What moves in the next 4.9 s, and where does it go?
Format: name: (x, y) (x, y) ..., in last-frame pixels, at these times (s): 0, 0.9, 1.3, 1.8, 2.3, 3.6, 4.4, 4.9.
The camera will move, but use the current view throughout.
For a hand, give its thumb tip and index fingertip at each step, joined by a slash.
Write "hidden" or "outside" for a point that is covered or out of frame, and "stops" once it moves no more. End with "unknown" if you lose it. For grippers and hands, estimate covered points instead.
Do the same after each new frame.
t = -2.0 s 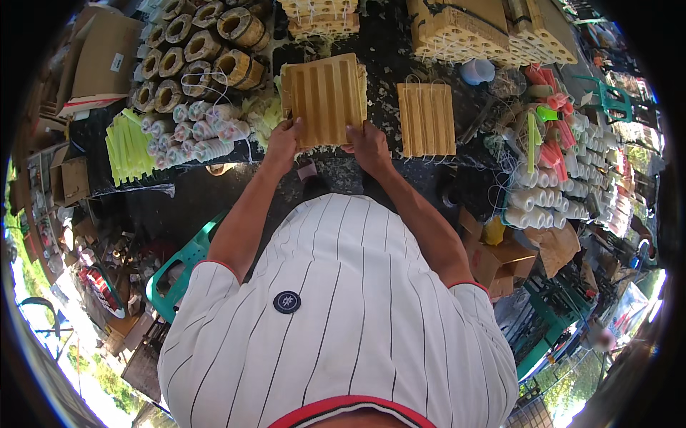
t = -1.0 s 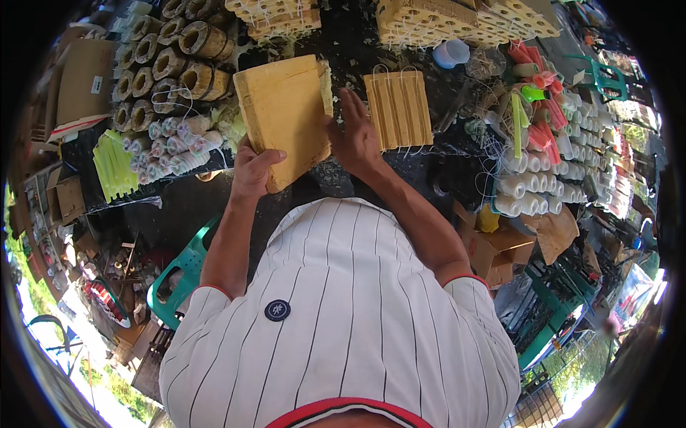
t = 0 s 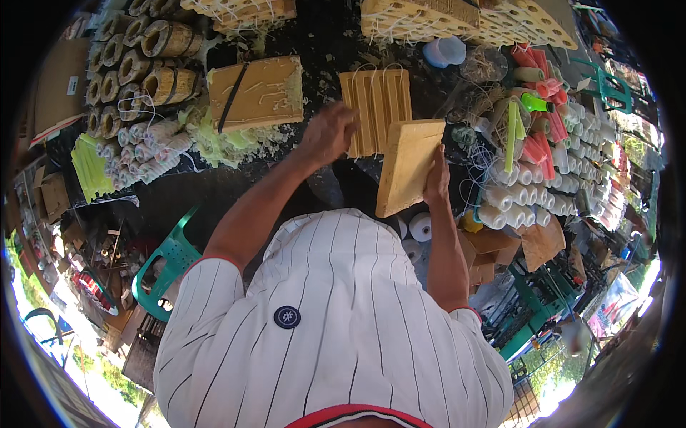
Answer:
grooved yellow mold half: (408, 165) (401, 167) (401, 167) (400, 168) (400, 167) (403, 167) (380, 113) (376, 113)
left hand: (356, 126)/(356, 113) (358, 66)/(354, 54) (352, 65)/(349, 53) (368, 73)/(352, 50) (374, 67)/(355, 48) (364, 70)/(351, 54) (363, 131)/(348, 125) (357, 128)/(344, 121)
right hand: (441, 143)/(420, 144) (434, 148)/(411, 151) (436, 148)/(413, 152) (434, 149)/(412, 154) (434, 150)/(412, 155) (440, 154)/(419, 161) (406, 102)/(412, 113) (396, 105)/(409, 115)

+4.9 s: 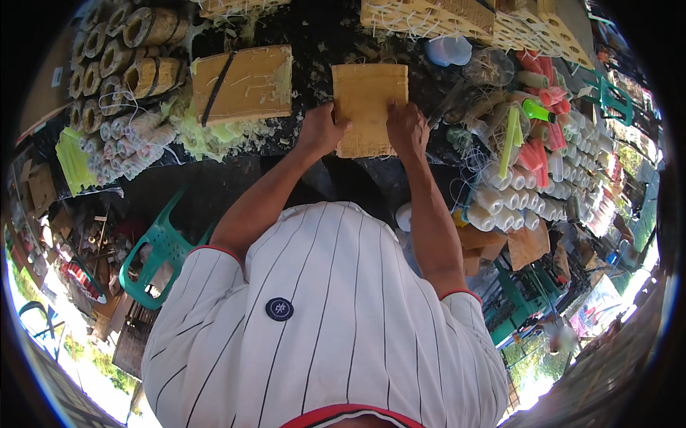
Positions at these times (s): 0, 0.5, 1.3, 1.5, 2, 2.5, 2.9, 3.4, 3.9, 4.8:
grooved yellow mold half: (370, 109) (359, 124) (313, 141) (299, 143) (299, 148) (343, 145) (373, 139) (376, 137) stops
grooved yellow mold half with wicks: hidden (357, 174) (273, 124) (262, 129) (273, 140) (338, 134) (374, 130) (379, 128) stops
black rubber band: hidden hidden hidden hidden (434, 60) (386, 129) (406, 132) (416, 141) (426, 144) (392, 135)
left hand: (349, 124)/(336, 115) (350, 135)/(345, 113) (299, 168)/(286, 138) (285, 173)/(268, 146) (279, 181)/(260, 155) (308, 168)/(304, 140) (336, 150)/(345, 129) (349, 139)/(362, 123) (357, 138)/(365, 126) (356, 136)/(363, 124)
right hand: (392, 101)/(404, 113) (382, 130)/(393, 123) (398, 92)/(417, 85) (395, 92)/(413, 84) (425, 65)/(427, 62) (387, 135)/(390, 121) (413, 131)/(410, 129) (419, 156)/(417, 146) (416, 151)/(417, 139) (389, 152)/(401, 158)

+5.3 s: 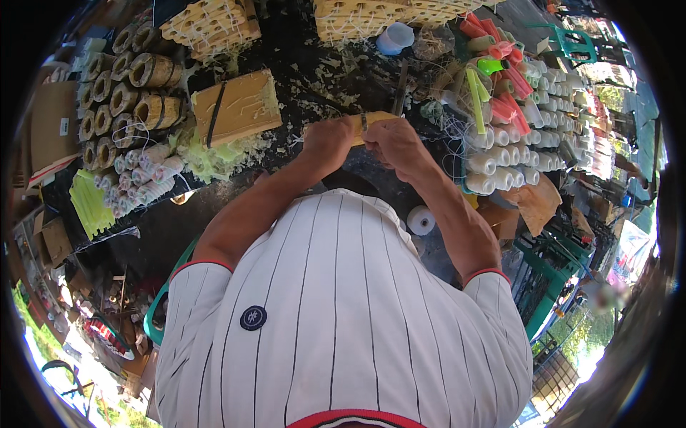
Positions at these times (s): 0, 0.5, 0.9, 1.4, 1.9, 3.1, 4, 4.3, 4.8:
grooved yellow mold half: (355, 131) (356, 123) (346, 120) (322, 158) (295, 161) (304, 149) (319, 130) (325, 126) (332, 117)
grooved yellow mold half with wicks: (355, 120) (354, 113) (311, 111) (327, 139) (288, 153) (297, 140) (315, 119) (321, 116) (328, 106)
black rubber band: (363, 121) (366, 117) (346, 96) hidden hidden hidden hidden hidden hidden
black rubber band: hidden hidden hidden hidden (379, 59) (355, 113) (361, 113) stops
left hand: (338, 146)/(340, 130) (334, 137)/(334, 119) (328, 154)/(320, 134) (291, 172)/(301, 142) (279, 187)/(267, 170) (288, 172)/(278, 154) (299, 151)/(290, 126) (304, 144)/(299, 120) (308, 134)/(306, 107)
right hand: (368, 130)/(372, 146) (392, 143)/(389, 154) (366, 124)/(352, 124) (353, 88)/(356, 91) (378, 61)/(380, 55) (357, 108)/(361, 101) (364, 109)/(362, 104) (366, 110)/(362, 109) (366, 113)/(357, 104)

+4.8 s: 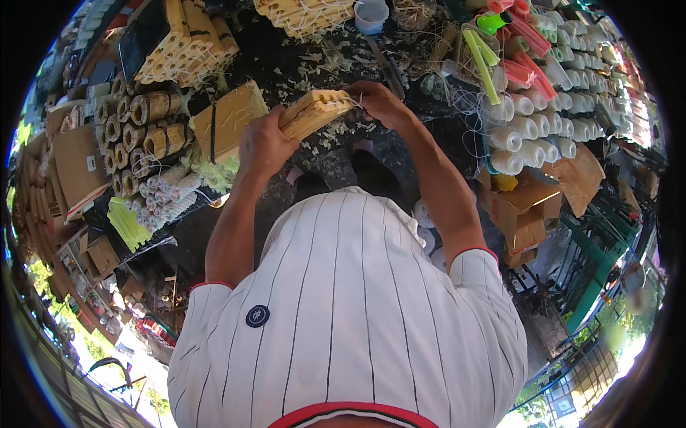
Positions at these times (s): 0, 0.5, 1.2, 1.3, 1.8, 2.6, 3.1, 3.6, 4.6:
grooved yellow mold half: (315, 116) (328, 110) (337, 113) (336, 113) (337, 110) (328, 130) outside outside outside
grooved yellow mold half with wicks: (309, 106) (323, 101) (337, 105) (338, 104) (339, 98) (330, 112) outside outside outside
black rubber band: (358, 101) (361, 100) (371, 92) (365, 95) (345, 103) (339, 123) outside outside outside
left hand: (293, 138)/(287, 112) (307, 128)/(303, 102) (319, 122)/(319, 111) (323, 120)/(322, 109) (319, 119)/(319, 108) (307, 145)/(308, 127) outside outside (234, 145)/(228, 143)
right hand: (361, 101)/(352, 93) (366, 98)/(364, 87) (361, 91)/(368, 96) (351, 95)/(359, 98) (365, 98)/(368, 87) (361, 95)/(380, 92) outside outside (253, 117)/(262, 86)

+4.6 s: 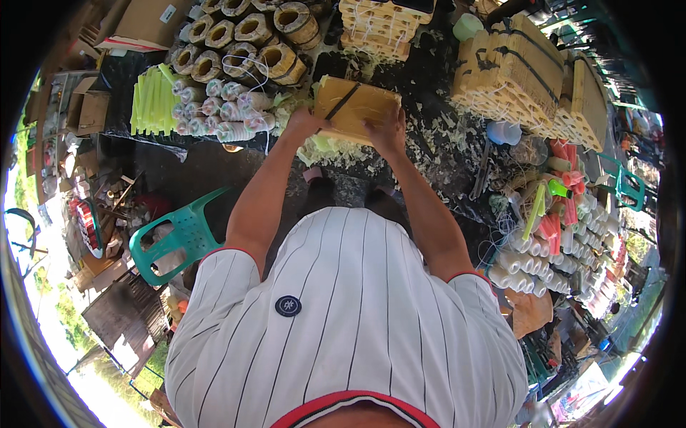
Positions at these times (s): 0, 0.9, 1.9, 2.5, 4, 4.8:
closed wax-crusted yellow mold: (356, 111) (413, 110) (410, 118) (396, 151) (370, 153) (355, 154)
black rubber band: (342, 102) (420, 74) hidden hidden hidden hidden
small dark brush: hidden hidden hidden hidden (444, 147) (372, 139)
left hand: (332, 128)/(322, 119) (399, 140)/(392, 90) (399, 127)/(382, 98) (388, 160)/(385, 131) (363, 150)/(351, 133) (351, 156)/(344, 141)
right hand: (366, 120)/(392, 103) (416, 58)/(409, 64) (473, 160)/(487, 154) (404, 133)/(412, 110) (440, 171)/(442, 153) (373, 157)/(379, 141)

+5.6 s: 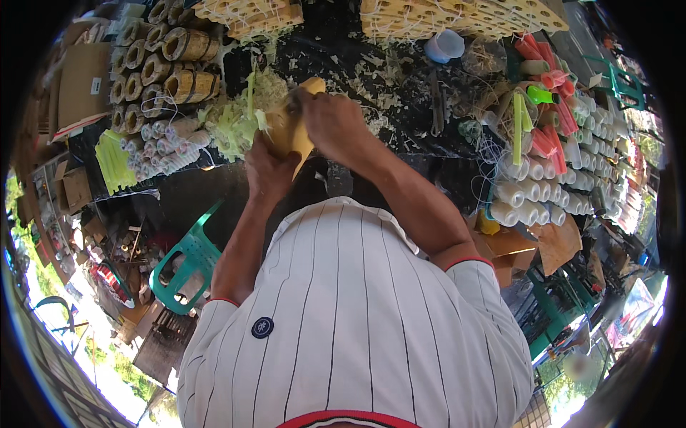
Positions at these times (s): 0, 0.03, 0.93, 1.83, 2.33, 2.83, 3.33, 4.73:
closed wax-crusted yellow mold: (293, 126) (294, 123) (281, 126) (276, 133) (310, 129) (298, 139) (298, 141) (306, 128)
small dark brush: (297, 100) (314, 92) (292, 154) (296, 124) (345, 121) (320, 120) (315, 93) (333, 98)
left hand: (292, 150)/(276, 132) (292, 150)/(275, 134) (270, 132)/(261, 121) (270, 150)/(257, 133) (286, 159)/(302, 131) (278, 155)/(262, 123) (283, 165)/(270, 138) (296, 169)/(289, 122)
right hand: (307, 125)/(300, 103) (323, 120)/(313, 97) (316, 170)/(314, 147) (313, 144)/(310, 118) (357, 149)/(355, 122) (337, 140)/(327, 123) (312, 116)/(305, 100) (343, 126)/(341, 101)

